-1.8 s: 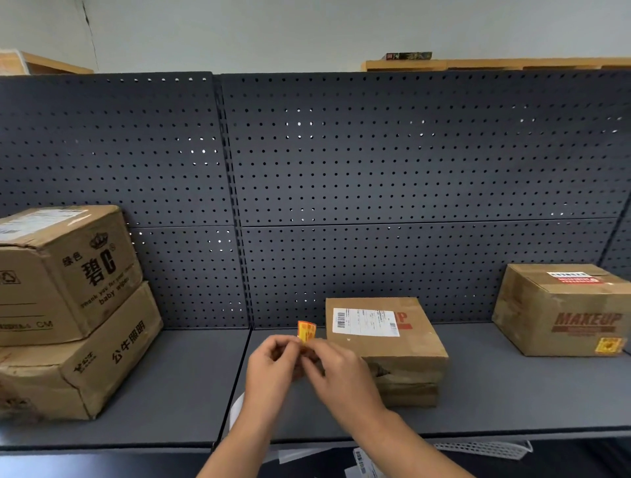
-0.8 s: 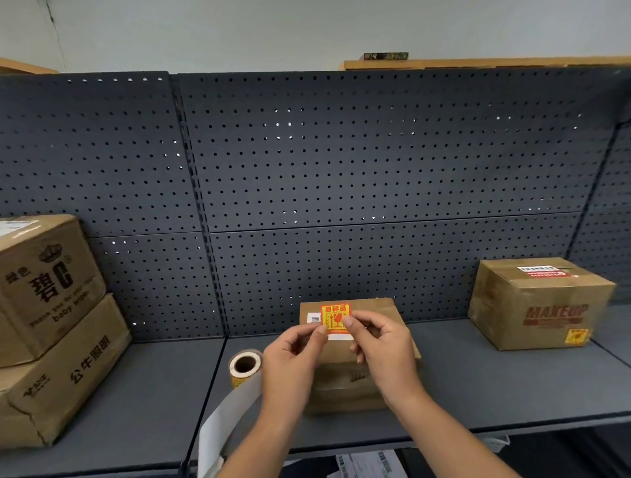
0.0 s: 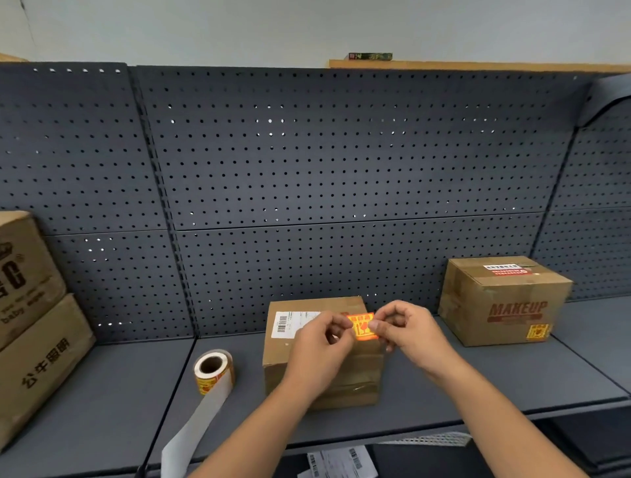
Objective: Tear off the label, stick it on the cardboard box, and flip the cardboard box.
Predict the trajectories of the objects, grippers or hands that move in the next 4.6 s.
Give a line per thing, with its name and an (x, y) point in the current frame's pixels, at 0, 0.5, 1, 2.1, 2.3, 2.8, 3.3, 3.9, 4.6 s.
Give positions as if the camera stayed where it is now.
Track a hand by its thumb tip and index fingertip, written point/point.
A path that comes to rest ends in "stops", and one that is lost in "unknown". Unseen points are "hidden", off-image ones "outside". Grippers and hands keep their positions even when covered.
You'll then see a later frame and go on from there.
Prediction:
yellow and red fragile sticker: (363, 327) (362, 337) (363, 341) (362, 344) stops
left hand: (352, 330)/(353, 328) (352, 338)/(358, 335) (356, 341)/(359, 339) (355, 340)/(347, 340) (352, 340)/(348, 341) (354, 331)/(346, 335) (347, 324)/(347, 314) (344, 322)/(345, 309) (360, 343)/(352, 310)
right hand: (370, 326)/(375, 324) (369, 335)/(372, 334) (369, 339)/(373, 337) (362, 339)/(373, 336) (367, 336)/(373, 340) (363, 326)/(373, 344) (370, 329)/(369, 346) (377, 327)/(370, 347) (376, 339)/(363, 349)

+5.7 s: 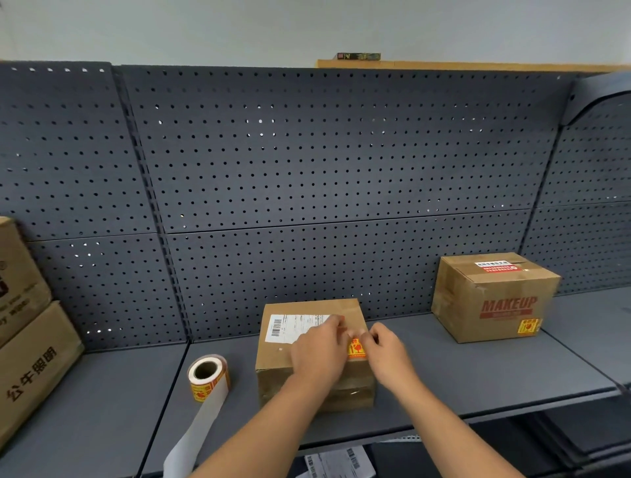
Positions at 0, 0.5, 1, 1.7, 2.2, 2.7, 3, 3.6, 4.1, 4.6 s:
yellow and red fragile sticker: (357, 348) (357, 348) (357, 348) (358, 384) (358, 392) (380, 383) (427, 377) (558, 377) (599, 375) (595, 371)
MAKEUP cardboard box with white shipping label: (315, 355) (315, 355) (317, 358) (318, 348) (319, 352) (336, 347) (383, 338) (501, 340) (540, 342) (539, 339)
left hand: (351, 324)/(340, 314) (289, 310)/(291, 299) (281, 327)/(280, 344) (285, 373)/(267, 338) (251, 317)/(245, 310) (285, 315)/(291, 305) (335, 303)/(324, 291) (478, 305)/(437, 291) (527, 302)/(478, 293) (536, 303)/(484, 291)
right hand: (361, 329)/(368, 348) (375, 319)/(366, 339) (360, 325)/(353, 331) (367, 371)/(369, 329) (374, 313)/(369, 306) (380, 308)/(368, 303) (433, 303)/(418, 298) (563, 298)/(552, 299) (602, 300)/(590, 302) (602, 299)/(593, 300)

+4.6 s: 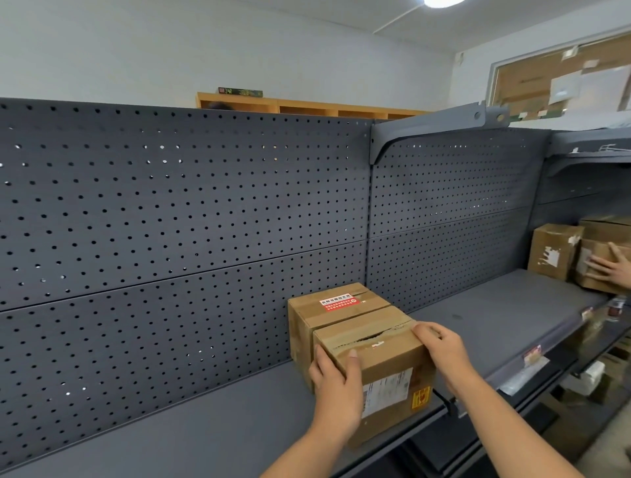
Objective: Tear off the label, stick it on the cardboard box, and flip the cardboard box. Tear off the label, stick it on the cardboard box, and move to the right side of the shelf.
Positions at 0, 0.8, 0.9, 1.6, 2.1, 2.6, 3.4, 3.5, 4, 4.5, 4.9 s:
MAKEUP cardboard box with white shipping label: (378, 373) (307, 420) stops
left hand: (353, 347)/(315, 337) (282, 387)/(278, 343) (255, 400)/(251, 351) outside outside unknown
right hand: (415, 325)/(410, 327) (347, 371)/(342, 347) (331, 380)/(326, 351) outside/(147, 421) outside outside unknown

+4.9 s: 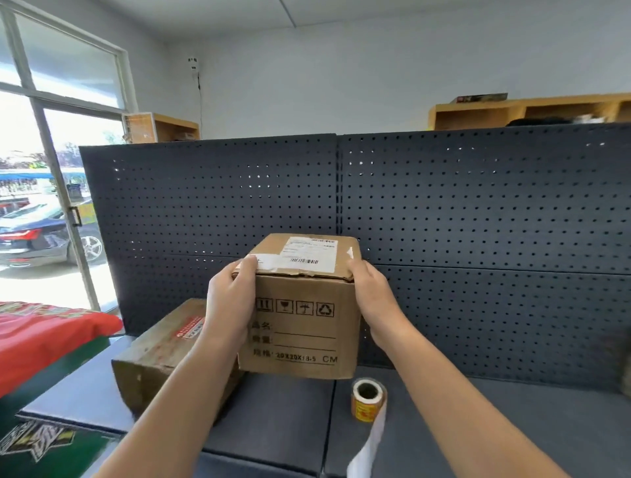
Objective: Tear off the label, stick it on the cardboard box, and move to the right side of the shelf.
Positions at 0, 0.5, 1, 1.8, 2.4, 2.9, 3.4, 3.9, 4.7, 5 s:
baby wipes cardboard box: (301, 306) (445, 348) (497, 386) (495, 392) (501, 399) (511, 400) (509, 396) (511, 393) (507, 381) (508, 381)
left hand: (252, 258)/(266, 269) (417, 303)/(429, 301) (471, 349)/(479, 341) (450, 328)/(434, 320) (462, 329)/(452, 315) (486, 361)/(476, 359) (470, 344)/(456, 336) (467, 364)/(473, 361) (491, 364)/(466, 343) (483, 345)/(470, 356)
right hand: (352, 257)/(334, 264) (524, 305)/(497, 306) (574, 352)/(549, 340) (560, 360)/(553, 344) (528, 388)/(506, 374) (580, 370)/(576, 378) (603, 359)/(591, 344) (619, 386)/(594, 351) (578, 374)/(566, 361) (565, 341)/(561, 364)

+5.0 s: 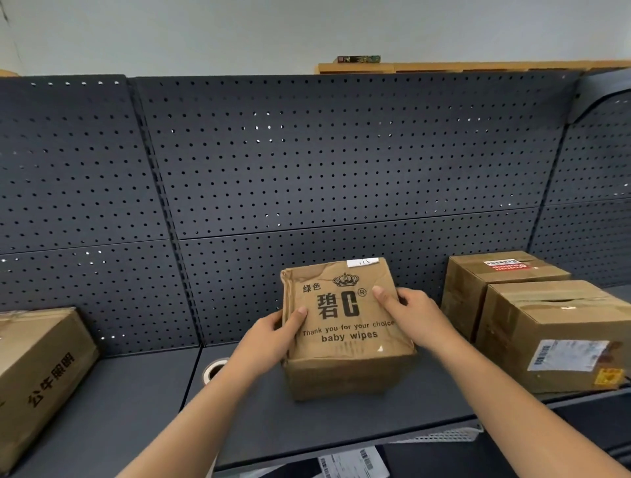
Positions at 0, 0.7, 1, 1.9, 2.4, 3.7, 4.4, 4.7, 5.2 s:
roll of yellow stickers with white backing strip: (216, 375) (216, 375) (216, 375) (204, 380) (204, 382) (209, 380) (211, 377) stops
left hand: (306, 304)/(303, 316) (295, 291)/(294, 313) (262, 326)/(260, 330) (229, 407)/(228, 367) (219, 411)/(233, 383) (224, 397)/(229, 382) (224, 395)/(230, 384) (217, 398)/(230, 388) (231, 398)/(232, 389)
right hand: (374, 285)/(376, 305) (372, 284)/(366, 287) (373, 285)/(370, 272) (249, 362)/(233, 360) (246, 388)/(240, 383) (237, 385)/(233, 393) stops

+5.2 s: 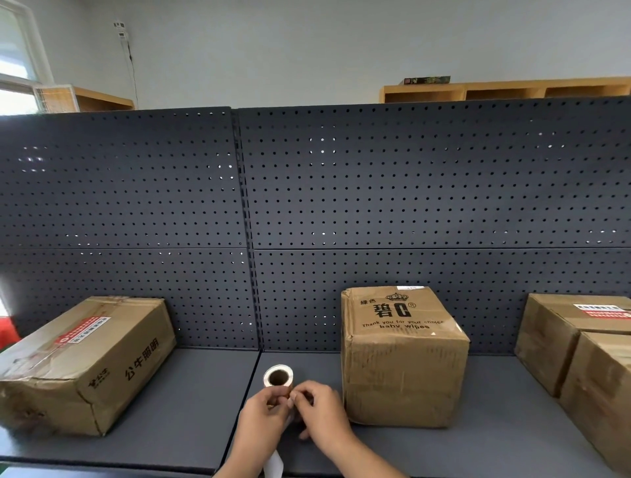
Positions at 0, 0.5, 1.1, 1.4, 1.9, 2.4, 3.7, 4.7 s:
yellow and red fragile sticker: hidden hidden (302, 398) (308, 393) (305, 377) (296, 375) (312, 356) (447, 311)
left hand: (289, 406)/(291, 397) (285, 403)/(290, 395) (274, 397)/(278, 392) (269, 388)/(276, 382) (261, 392)/(263, 381) (296, 385)/(305, 388) (300, 358)/(311, 365) (441, 308)/(432, 304)
right hand: (295, 395)/(289, 401) (298, 394)/(295, 400) (315, 398)/(312, 406) (322, 396)/(318, 404) (319, 380)/(318, 391) (304, 383)/(308, 394) (324, 362)/(325, 371) (461, 311)/(462, 305)

